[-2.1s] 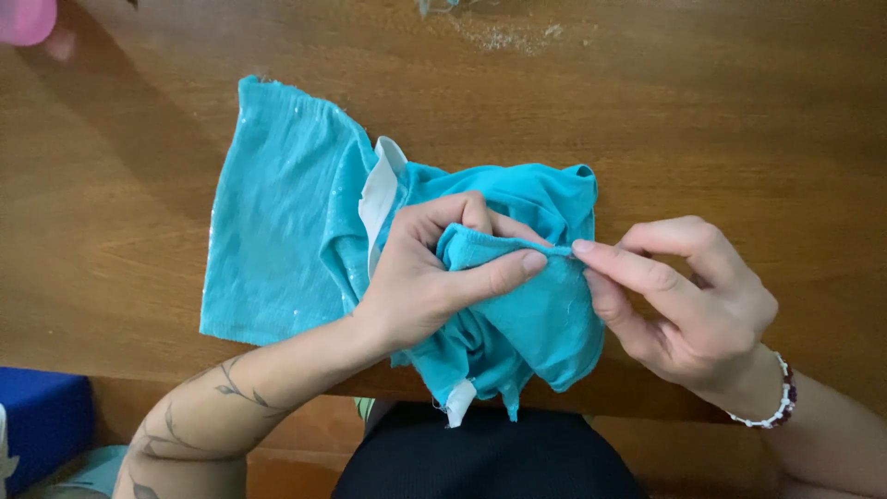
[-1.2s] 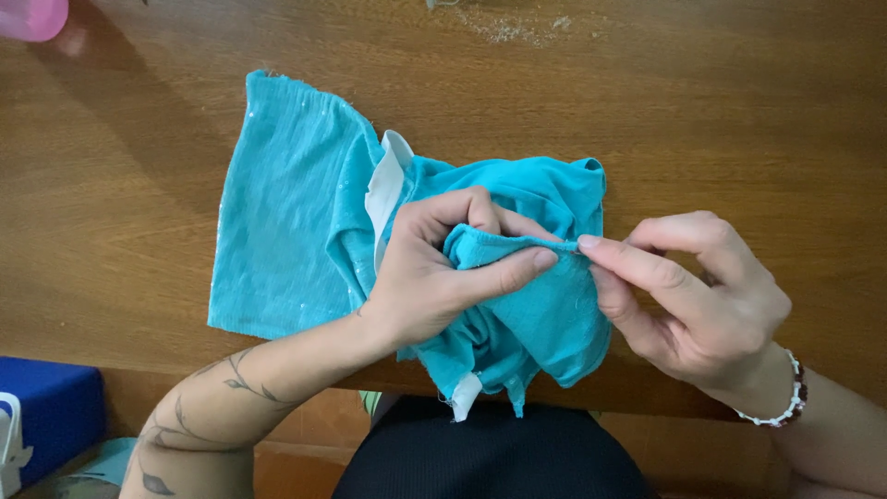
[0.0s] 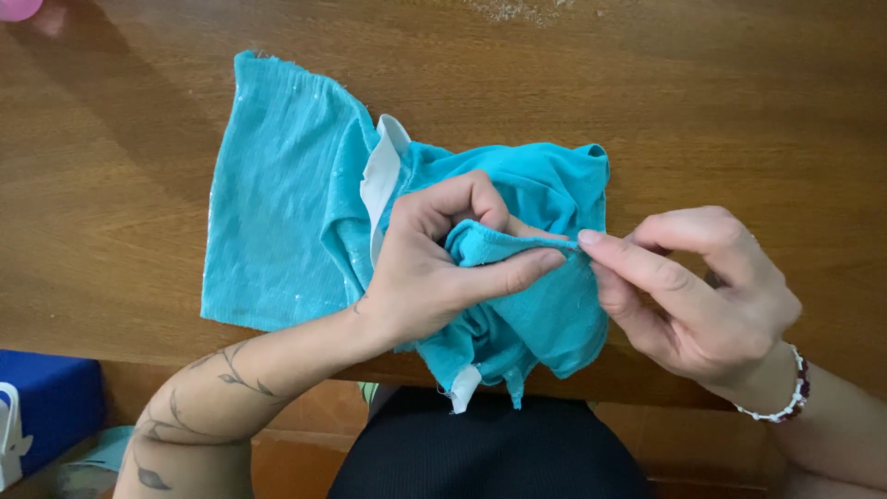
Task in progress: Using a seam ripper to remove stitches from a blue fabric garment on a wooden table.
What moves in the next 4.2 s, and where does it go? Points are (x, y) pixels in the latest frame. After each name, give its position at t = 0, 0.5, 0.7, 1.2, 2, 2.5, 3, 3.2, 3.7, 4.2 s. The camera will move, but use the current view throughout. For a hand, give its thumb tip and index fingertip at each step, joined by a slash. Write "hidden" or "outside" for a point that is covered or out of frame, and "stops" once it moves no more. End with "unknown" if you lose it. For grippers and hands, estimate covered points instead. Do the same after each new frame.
left hand: (555, 262)/(481, 251) (558, 264)/(484, 252) (558, 261)/(483, 254) (552, 255)/(553, 237) (560, 259)/(566, 234) (555, 259)/(567, 235) (556, 258)/(564, 237) stops

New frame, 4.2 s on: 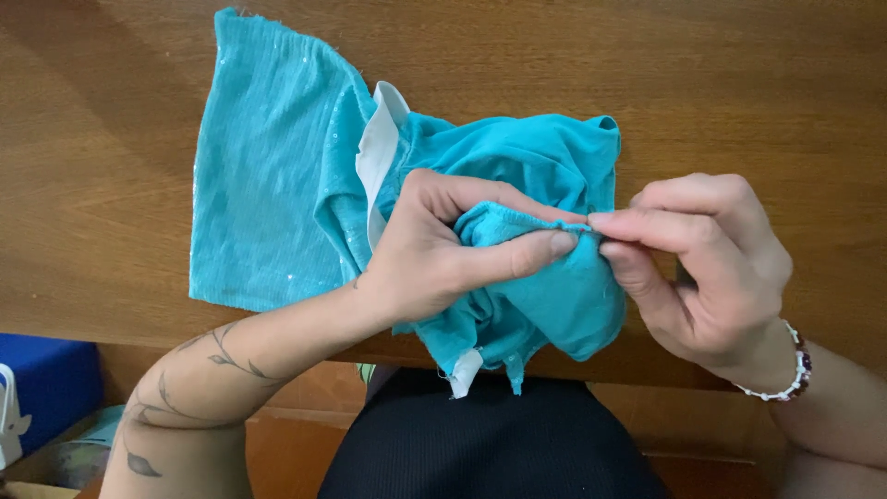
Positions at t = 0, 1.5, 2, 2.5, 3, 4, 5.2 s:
turquoise garment with white band: (406, 194) (425, 216) (421, 215) stops
red-handled seam ripper: (603, 237) (673, 236) (631, 228) (619, 230) (607, 230) (604, 228) (604, 239)
right hand: (616, 246)/(610, 219) (648, 242)/(663, 176) (640, 227)/(642, 217) (629, 232)/(631, 218) (621, 230)/(621, 220) (621, 226)/(619, 216) (617, 236)/(615, 226)

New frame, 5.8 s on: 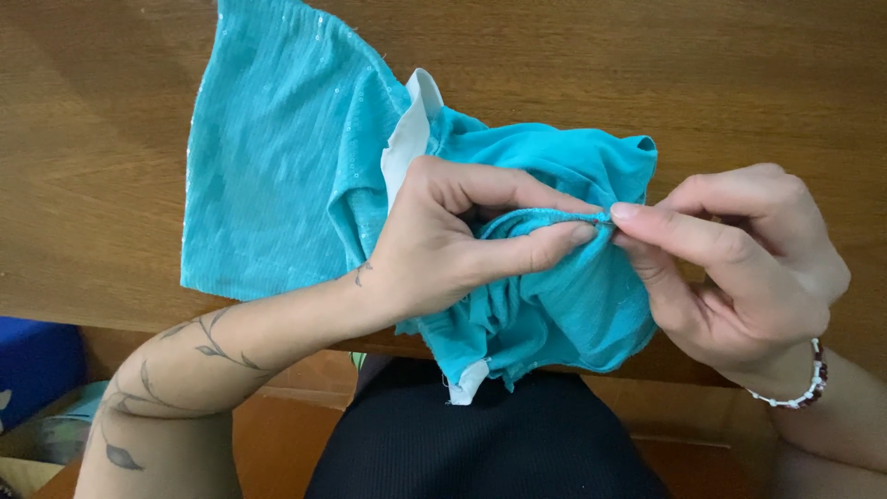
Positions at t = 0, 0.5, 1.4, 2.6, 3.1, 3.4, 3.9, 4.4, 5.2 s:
turquoise garment with white band: (420, 184) (421, 184) (420, 183) (425, 198) (477, 215) (468, 211) (450, 205) stops
red-handled seam ripper: (613, 226) (612, 230) (625, 239) (755, 182) outside (811, 249) (725, 236) (666, 278) (651, 266)
left hand: (581, 240)/(595, 213) (583, 244)/(597, 219) (582, 256)/(596, 229) (582, 236)/(557, 208) (573, 227)/(588, 211) (585, 261)/(541, 231) (594, 254)/(517, 224) (599, 267)/(499, 226) (596, 268)/(522, 221)
right hand: (628, 227)/(625, 212) (623, 232)/(620, 215) (621, 248)/(636, 217) (631, 220)/(715, 213) (769, 211)/(845, 229) (687, 267)/(760, 279) (635, 271)/(687, 276) (671, 283)/(674, 249) (657, 264)/(661, 262)

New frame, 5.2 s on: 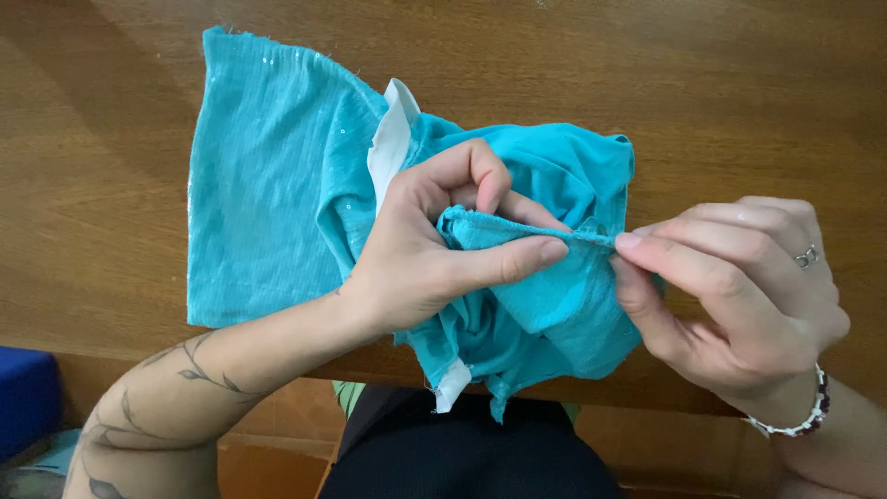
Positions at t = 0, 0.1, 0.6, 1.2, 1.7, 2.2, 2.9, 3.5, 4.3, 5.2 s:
left hand: (556, 254)/(484, 221) (557, 253)/(481, 221) (556, 252)/(484, 223) (560, 261)/(488, 228) (565, 265)/(488, 232) (568, 269)/(495, 235) (567, 268)/(520, 232) (559, 262)/(519, 223) (564, 262)/(523, 226) (566, 266)/(528, 229)
right hand: (620, 248)/(624, 246) (617, 248)/(622, 246) (614, 252)/(623, 247) (620, 254)/(623, 245) (621, 260)/(619, 251) (613, 263)/(611, 253) (610, 265)/(620, 242) (617, 257)/(627, 245) (616, 256)/(620, 246) (613, 263)/(613, 250)

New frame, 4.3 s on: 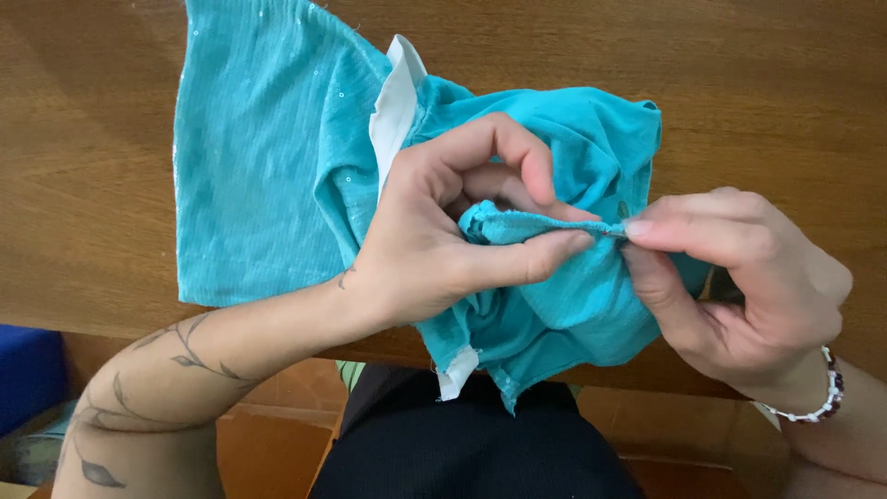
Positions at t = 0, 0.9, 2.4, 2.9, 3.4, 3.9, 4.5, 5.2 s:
red-handled seam ripper: (624, 238) (618, 242) (614, 249) (627, 246) (620, 235) (609, 224) (739, 196) (662, 222)
left hand: (586, 246)/(541, 206) (588, 250)/(547, 209) (588, 259)/(566, 216) (589, 265)/(577, 226) (585, 246)/(578, 222) (578, 242)/(588, 218) (570, 217)/(586, 189) (581, 233)/(607, 212)
right hand: (637, 239)/(641, 228) (633, 247)/(633, 233) (632, 249)/(631, 237) (633, 262)/(638, 231) (625, 257)/(629, 226) (600, 254)/(627, 220) (726, 201)/(755, 182) (673, 216)/(685, 211)

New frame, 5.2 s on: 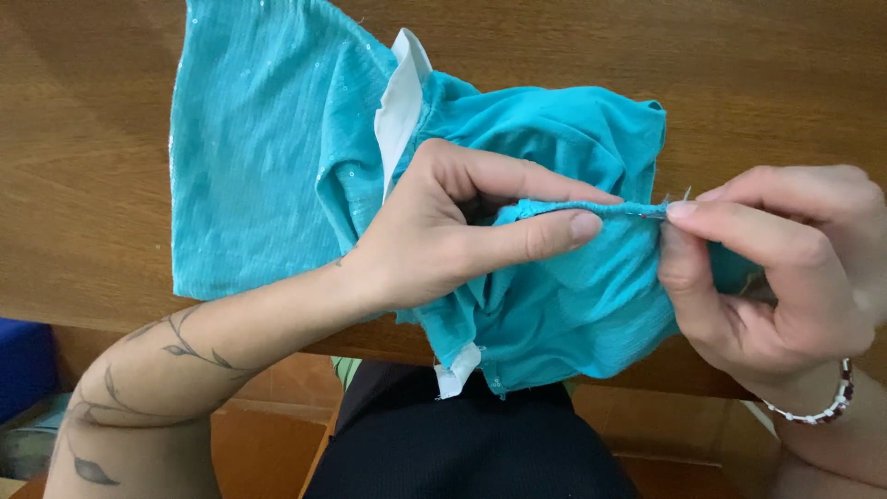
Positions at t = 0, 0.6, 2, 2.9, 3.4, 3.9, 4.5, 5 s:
red-handled seam ripper: (664, 219) (656, 220) (648, 232) (647, 229) (637, 237) (649, 224) (641, 231) (632, 233)
left hand: (585, 229)/(611, 208) (587, 232)/(613, 206) (590, 234)/(607, 219) (593, 249)/(619, 216) (592, 256)/(615, 232) (589, 229)/(602, 208) (592, 247)/(606, 221) (594, 247)/(607, 222)
right hand: (675, 213)/(686, 208) (667, 213)/(681, 209) (656, 227)/(671, 221) (654, 223)/(671, 216) (645, 246)/(656, 222) (651, 227)/(667, 207) (651, 238)/(659, 214) (639, 234)/(645, 224)

